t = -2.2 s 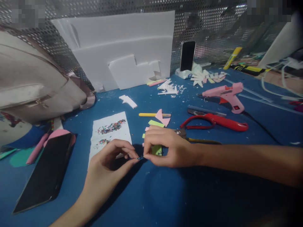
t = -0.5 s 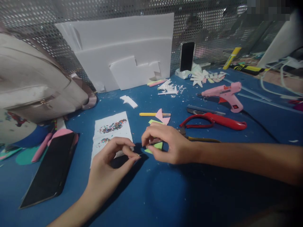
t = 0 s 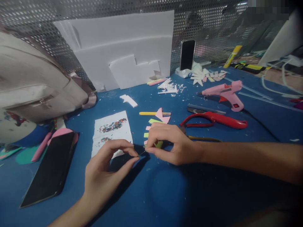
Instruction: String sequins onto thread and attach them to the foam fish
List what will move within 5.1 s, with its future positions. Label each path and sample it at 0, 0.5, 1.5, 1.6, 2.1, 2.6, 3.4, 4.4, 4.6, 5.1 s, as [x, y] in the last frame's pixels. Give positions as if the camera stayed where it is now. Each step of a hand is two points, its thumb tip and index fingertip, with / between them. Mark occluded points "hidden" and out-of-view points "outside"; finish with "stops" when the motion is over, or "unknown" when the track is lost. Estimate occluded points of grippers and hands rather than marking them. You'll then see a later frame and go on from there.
thin needle with thread: [143, 153] [144, 154] [146, 139] [146, 139] [146, 139] [146, 139] [143, 148] [144, 153] stops
left hand: [135, 158]/[131, 147] [134, 158]/[130, 146] [129, 144]/[134, 141] [129, 145]/[134, 143] [132, 147]/[134, 148] [133, 148]/[133, 147] [135, 153]/[134, 154] [137, 154]/[133, 148] stops
right hand: [149, 150]/[153, 155] [150, 152]/[155, 156] [149, 140]/[153, 142] [149, 140]/[153, 142] [149, 140]/[154, 143] [149, 140]/[153, 142] [149, 146]/[154, 148] [149, 151]/[154, 154] stops

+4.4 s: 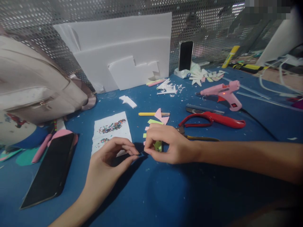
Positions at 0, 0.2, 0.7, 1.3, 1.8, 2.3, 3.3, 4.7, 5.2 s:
thin needle with thread: [143, 153] [143, 152] [142, 153] [142, 159] [146, 151] [142, 154] stops
left hand: [136, 154]/[132, 148] [135, 154]/[133, 149] [135, 154]/[133, 149] [140, 158]/[137, 159] [141, 163]/[140, 165] [140, 162]/[139, 166] [108, 137]/[108, 139] [106, 144]/[108, 147] [106, 145]/[107, 147]
right hand: [148, 151]/[153, 154] [148, 151]/[152, 154] [148, 152]/[152, 154] [145, 159]/[144, 160] [151, 151]/[150, 149] [147, 155]/[146, 154] [144, 151]/[146, 153] stops

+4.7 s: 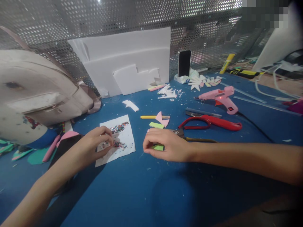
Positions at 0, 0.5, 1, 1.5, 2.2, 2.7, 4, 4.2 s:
left hand: [111, 144]/[113, 148] [111, 145]/[112, 147] [135, 157]/[134, 153] [137, 157]/[138, 152] [138, 157]/[139, 152] [136, 157]/[139, 149] [135, 155]/[132, 154] [132, 152]/[128, 151]
right hand: [147, 150]/[149, 153] [147, 150]/[148, 152] [148, 151]/[150, 152] [147, 153]/[149, 154] [147, 153]/[149, 154] [147, 153]/[149, 154] [151, 155]/[148, 157] [152, 155]/[149, 155]

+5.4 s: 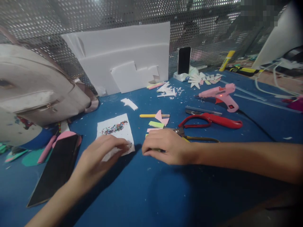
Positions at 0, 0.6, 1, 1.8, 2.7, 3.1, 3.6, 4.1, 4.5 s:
thin needle with thread: [143, 155] [142, 155] [143, 152] [142, 152] [142, 152] [142, 153] [142, 153] [143, 157] [143, 162]
left hand: [122, 150]/[126, 147] [119, 151]/[118, 154] [128, 150]/[128, 154] [136, 156]/[134, 157] [136, 155]/[134, 156] [137, 156]/[134, 156] [136, 156]/[135, 156] [138, 157]/[138, 161] [141, 162]/[141, 167]
right hand: [145, 153]/[146, 156] [146, 153]/[148, 156] [148, 151]/[149, 153] [148, 151]/[151, 152] [148, 151]/[150, 152] [147, 151]/[151, 152] [147, 151]/[150, 152] [148, 155]/[149, 156] [147, 159]/[146, 162]

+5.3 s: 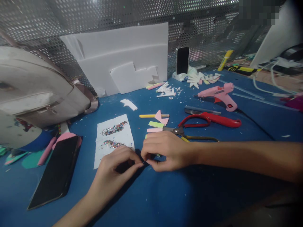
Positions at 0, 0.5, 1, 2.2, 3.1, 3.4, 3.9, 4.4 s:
thin needle with thread: [144, 162] [143, 162] [143, 162] [143, 155] stops
left hand: [142, 161]/[141, 167] [140, 161]/[143, 165] [139, 162]/[142, 166] [104, 141]/[104, 141] [104, 139]/[103, 140] [111, 143]/[110, 144] [113, 146]/[113, 147] [114, 146]/[113, 148]
right hand: [150, 160]/[147, 162] [147, 169]/[149, 165] [146, 163]/[145, 162] [149, 153]/[148, 155] stops

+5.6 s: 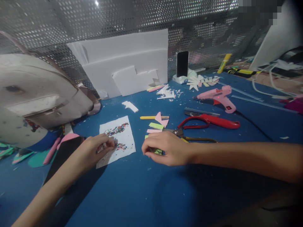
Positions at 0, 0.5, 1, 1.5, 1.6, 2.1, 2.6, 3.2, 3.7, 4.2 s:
left hand: [113, 146]/[112, 150] [115, 144]/[115, 147] [138, 161]/[140, 162] [138, 160]/[139, 161] [139, 161]/[138, 160] [138, 162]/[137, 164] [138, 161]/[137, 164] [138, 160]/[137, 163] [138, 160]/[138, 163] [140, 161]/[139, 165]

